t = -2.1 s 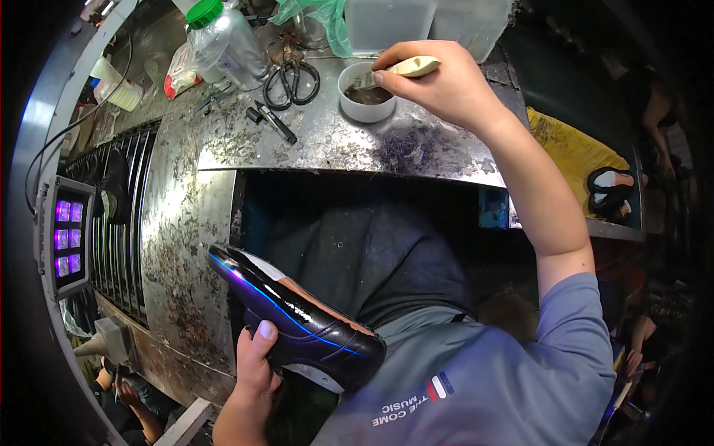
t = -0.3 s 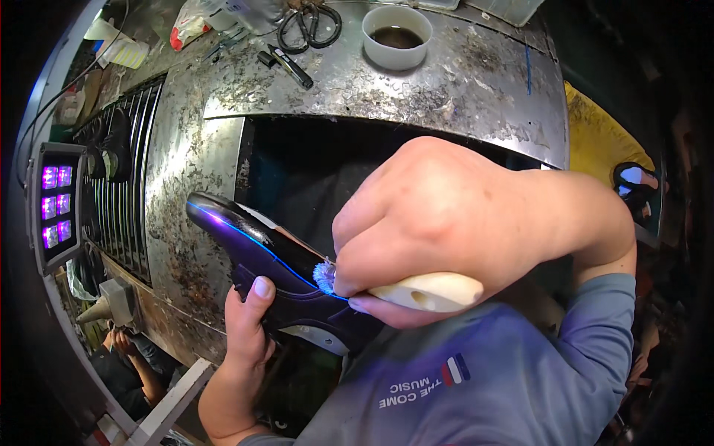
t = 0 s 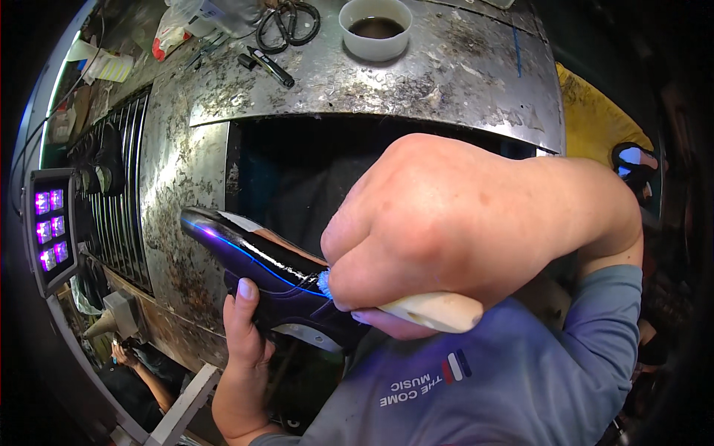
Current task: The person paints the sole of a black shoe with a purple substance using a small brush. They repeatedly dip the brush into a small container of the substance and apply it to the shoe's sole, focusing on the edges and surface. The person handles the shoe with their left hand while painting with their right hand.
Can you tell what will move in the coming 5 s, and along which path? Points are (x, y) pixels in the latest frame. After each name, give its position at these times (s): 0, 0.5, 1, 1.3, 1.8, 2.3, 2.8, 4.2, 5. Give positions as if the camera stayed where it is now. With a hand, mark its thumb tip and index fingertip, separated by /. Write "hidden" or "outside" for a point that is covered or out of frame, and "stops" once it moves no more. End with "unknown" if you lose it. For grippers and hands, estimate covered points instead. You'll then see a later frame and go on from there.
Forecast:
small brush with cream handle: (396, 304) (441, 316) (471, 300) (395, 7) (391, 14) (352, 269) (330, 283) (353, 256) (386, 166)
black leather shoe: (279, 284) (289, 283) (299, 273) (301, 267) (290, 268) (275, 294) (263, 297) (282, 315) (297, 291)
left hand: (235, 278)/(265, 254) (229, 273)/(260, 241) (256, 259)/(300, 233) (304, 260)/(349, 243) (320, 255)/(345, 235) (309, 264)/(322, 252) (318, 261)/(322, 263) (340, 270)/(345, 280) (331, 284)/(348, 281)
right hand: (375, 301)/(388, 280) (423, 320)/(416, 299) (436, 286)/(416, 276) (383, 15)/(382, 7) (382, 12)/(379, 2) (299, 276)/(282, 262) (327, 300)/(316, 262) (351, 289)/(325, 276) (379, 200)/(359, 188)

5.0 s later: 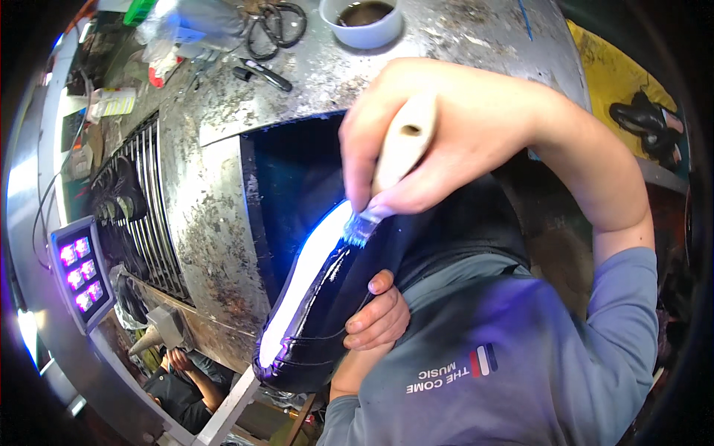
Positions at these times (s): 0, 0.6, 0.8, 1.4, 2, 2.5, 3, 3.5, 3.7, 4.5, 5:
small brush with cream handle: (390, 169) (452, 109) (462, 97) (467, 70) (638, 85) (616, 93) hidden (445, 127) (379, 72) outside outside
black leather shoe: (321, 299) (189, 264) (157, 239) (149, 189) hidden hidden hidden hidden hidden (133, 187) (133, 187)
black leather shoe: (643, 120) (643, 120) (643, 120) (643, 120) (643, 120) (635, 115) (647, 62) (521, 355) (369, 277) (326, 296) (325, 332)
left hand: (356, 287)/(371, 285) (183, 277)/(174, 264) (147, 241)/(138, 241) (140, 187)/(126, 196) (210, 231)/(187, 222) (275, 250)/(252, 235) (319, 243)/(302, 220) (367, 264)/(350, 172) (342, 266)/(345, 214) (339, 303)/(329, 267) (315, 301)/(278, 296)
right hand: (386, 209)/(365, 197) (459, 132)/(434, 107) (473, 123)/(452, 93) (466, 89)/(456, 66) (625, 85)/(621, 72) (616, 112)/(612, 95) unknown

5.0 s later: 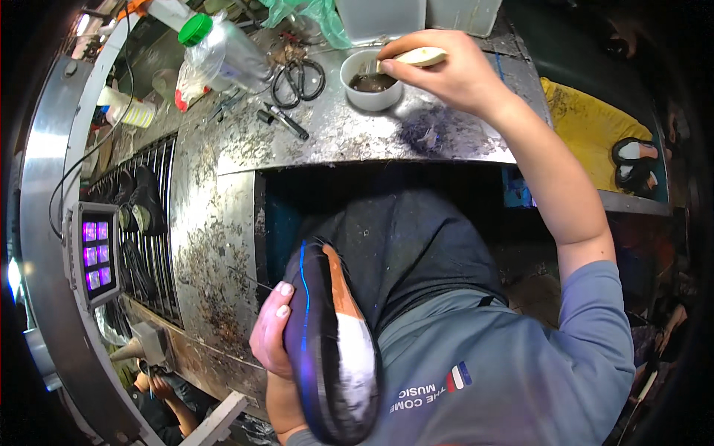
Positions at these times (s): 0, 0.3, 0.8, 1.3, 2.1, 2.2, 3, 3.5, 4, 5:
small brush with cream handle: (402, 61) (414, 172) (387, 247) (415, 277) (453, 303) (452, 302) (400, 283) (394, 283) (401, 294) (420, 37)
black leather shoe: (331, 340) (321, 323) (318, 319) (316, 311) (311, 307) (308, 309) (313, 304) (327, 311) (320, 309) (315, 290)
left hand: (317, 322)/(287, 312) (290, 325)/(284, 319) (294, 332)/(295, 328) (284, 314)/(284, 308) (306, 313)/(265, 280) (307, 315)/(269, 283) (347, 356)/(315, 301) (317, 326)/(325, 300) (308, 312)/(325, 293) (296, 290)/(320, 274)
right hand: (387, 73)/(386, 60) (404, 194)/(387, 173) (370, 280)/(360, 267) (395, 304)/(385, 299) (409, 313)/(404, 308) (406, 313)/(397, 307) (366, 286)/(355, 278) (367, 293)/(356, 284) (381, 303)/(367, 293) (415, 43)/(410, 38)

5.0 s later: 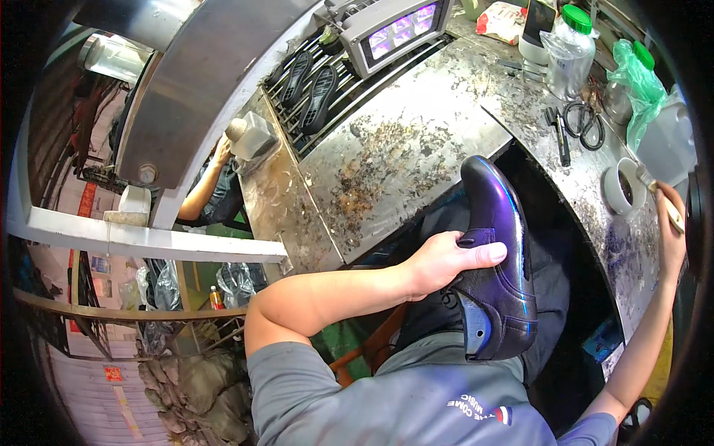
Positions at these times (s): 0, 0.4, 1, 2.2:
small brush with cream handle: (660, 197) (655, 218) (577, 294) (570, 360)
black leather shoe: (496, 262) (496, 260) (485, 276) (458, 269)
left hand: (501, 251)/(507, 257) (497, 249)/(500, 254) (493, 259)/(490, 255) (444, 217)/(465, 223)
right hand: (656, 198)/(656, 190) (652, 217)/(652, 205) (559, 289)/(568, 277) (560, 348)/(567, 336)

